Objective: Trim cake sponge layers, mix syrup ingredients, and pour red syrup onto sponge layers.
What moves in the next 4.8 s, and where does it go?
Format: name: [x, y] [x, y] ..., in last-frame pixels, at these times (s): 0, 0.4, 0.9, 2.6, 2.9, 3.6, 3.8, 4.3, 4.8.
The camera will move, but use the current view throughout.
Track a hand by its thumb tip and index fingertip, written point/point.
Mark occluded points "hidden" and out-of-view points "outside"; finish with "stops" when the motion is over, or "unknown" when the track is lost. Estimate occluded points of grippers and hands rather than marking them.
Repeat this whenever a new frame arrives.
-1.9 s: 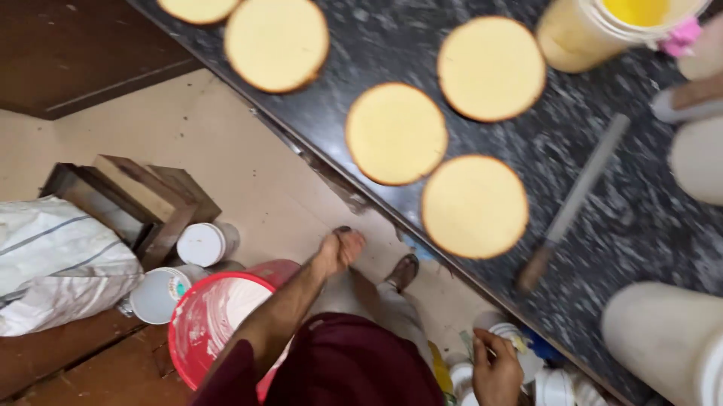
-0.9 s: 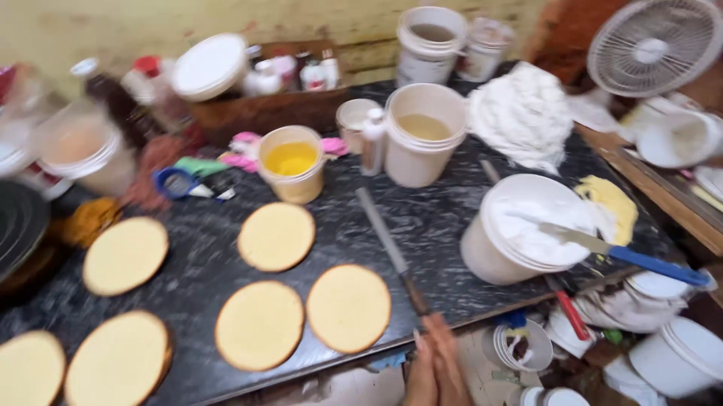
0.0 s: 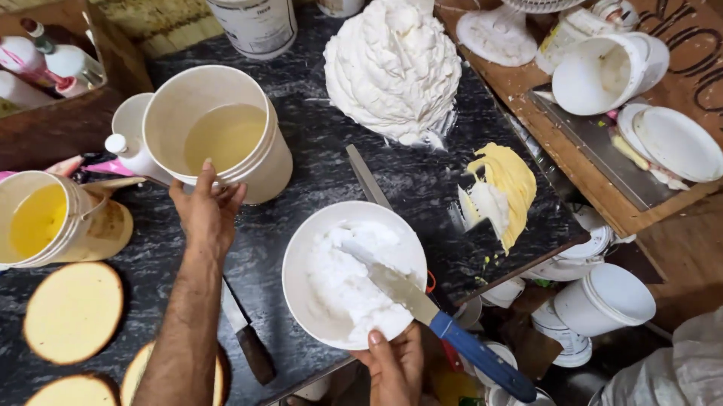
large white bucket of pale syrup: [220, 133] [218, 140] [244, 196] [235, 213] stops
white cream bucket with blue-handled spatula: [355, 274] [387, 227] [385, 193] [321, 213] stops
small white pail with handle: hidden hidden hidden outside outside outside outside [205, 379] [203, 362]
small clear plastic cup: hidden hidden hidden hidden hidden outside outside [192, 379] [245, 224]
left hand: [208, 167]/[183, 170] [205, 174]/[190, 172] [215, 247]/[190, 233] unknown
right hand: [376, 331]/[386, 310] [401, 281]/[405, 260] [380, 249]/[381, 250] outside outside outside outside [199, 355]/[194, 321] [249, 231]/[236, 222]

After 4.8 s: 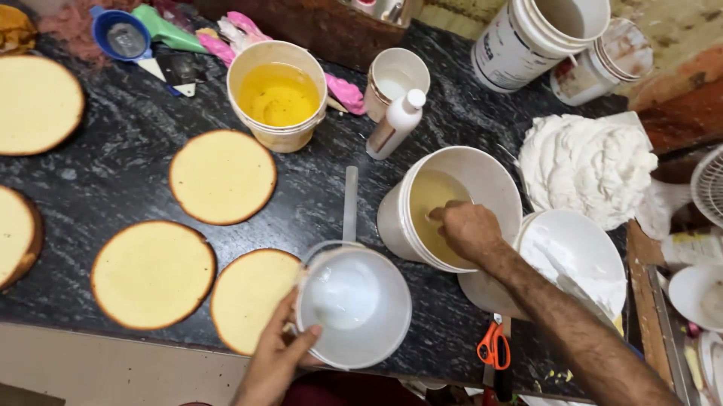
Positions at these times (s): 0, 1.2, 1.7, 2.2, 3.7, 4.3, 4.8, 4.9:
small white pail with handle: [352, 307] [375, 291] [373, 288] [371, 289] [384, 300] [381, 302] [388, 314] [389, 313]
small clear plastic cup: [443, 220] [445, 218] [451, 258] [425, 289] [456, 264] [448, 282] [430, 229] [430, 224]
left hand: [314, 325]/[297, 286] [350, 322]/[326, 280] [349, 322]/[322, 277] [347, 323]/[321, 279] [350, 332]/[334, 279] [346, 334]/[331, 279] [351, 346]/[339, 285] [351, 346]/[339, 286]
right hand: [442, 228]/[433, 212] [463, 217]/[454, 202] [480, 261]/[472, 234] [449, 307]/[444, 296] [483, 271]/[477, 245] [471, 301]/[471, 290] [436, 232]/[419, 216] [435, 230]/[417, 212]

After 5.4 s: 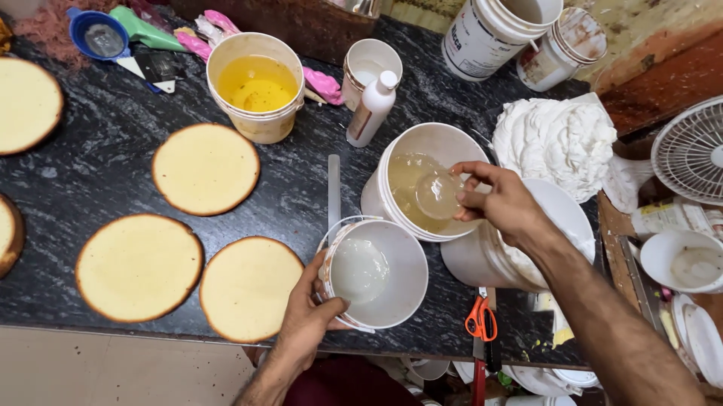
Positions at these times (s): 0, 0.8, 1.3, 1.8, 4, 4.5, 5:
small white pail with handle: [375, 274] [392, 286] [411, 316] [412, 305] [412, 297] stops
small clear plastic cup: [441, 194] [463, 246] [408, 204] [447, 180] hidden hidden [423, 327]
red-capped bottle of red syrup: hidden hidden hidden hidden outside outside [115, 89]
left hand: [342, 305]/[326, 253] [357, 315]/[344, 263] [376, 340]/[366, 284] [383, 325]/[378, 275] outside outside [119, 119]/[118, 57]
right hand: [460, 196]/[451, 174] [488, 250]/[495, 233] [413, 209]/[396, 197] [466, 190]/[466, 168] unknown

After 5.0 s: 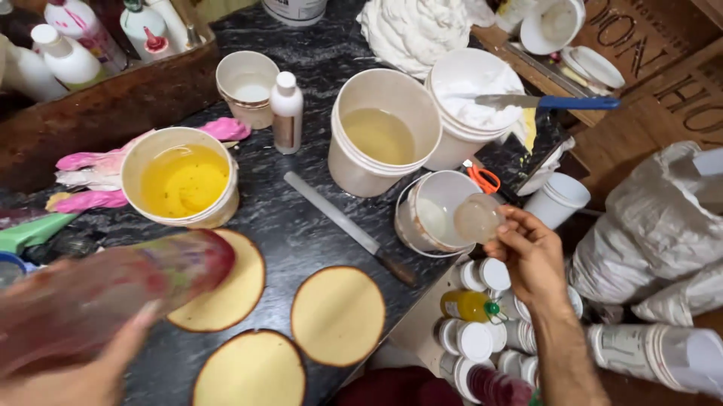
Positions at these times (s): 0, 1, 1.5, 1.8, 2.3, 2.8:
small clear plastic cup: [478, 219] [498, 198] [466, 205] [466, 194] hidden hidden
red-capped bottle of red syrup: [113, 293] [321, 226] [317, 223] [315, 222] [379, 228] [408, 239]
left hand: [146, 310]/[82, 269] [353, 229]/[310, 210] [351, 235]/[304, 217] [348, 234]/[304, 218] [375, 246]/[364, 210] [383, 258]/[388, 214]
right hand: [504, 231]/[502, 213] [524, 199]/[513, 183] [481, 204]/[480, 195] [478, 201]/[476, 192] [444, 219]/[436, 184] [474, 257]/[453, 257]

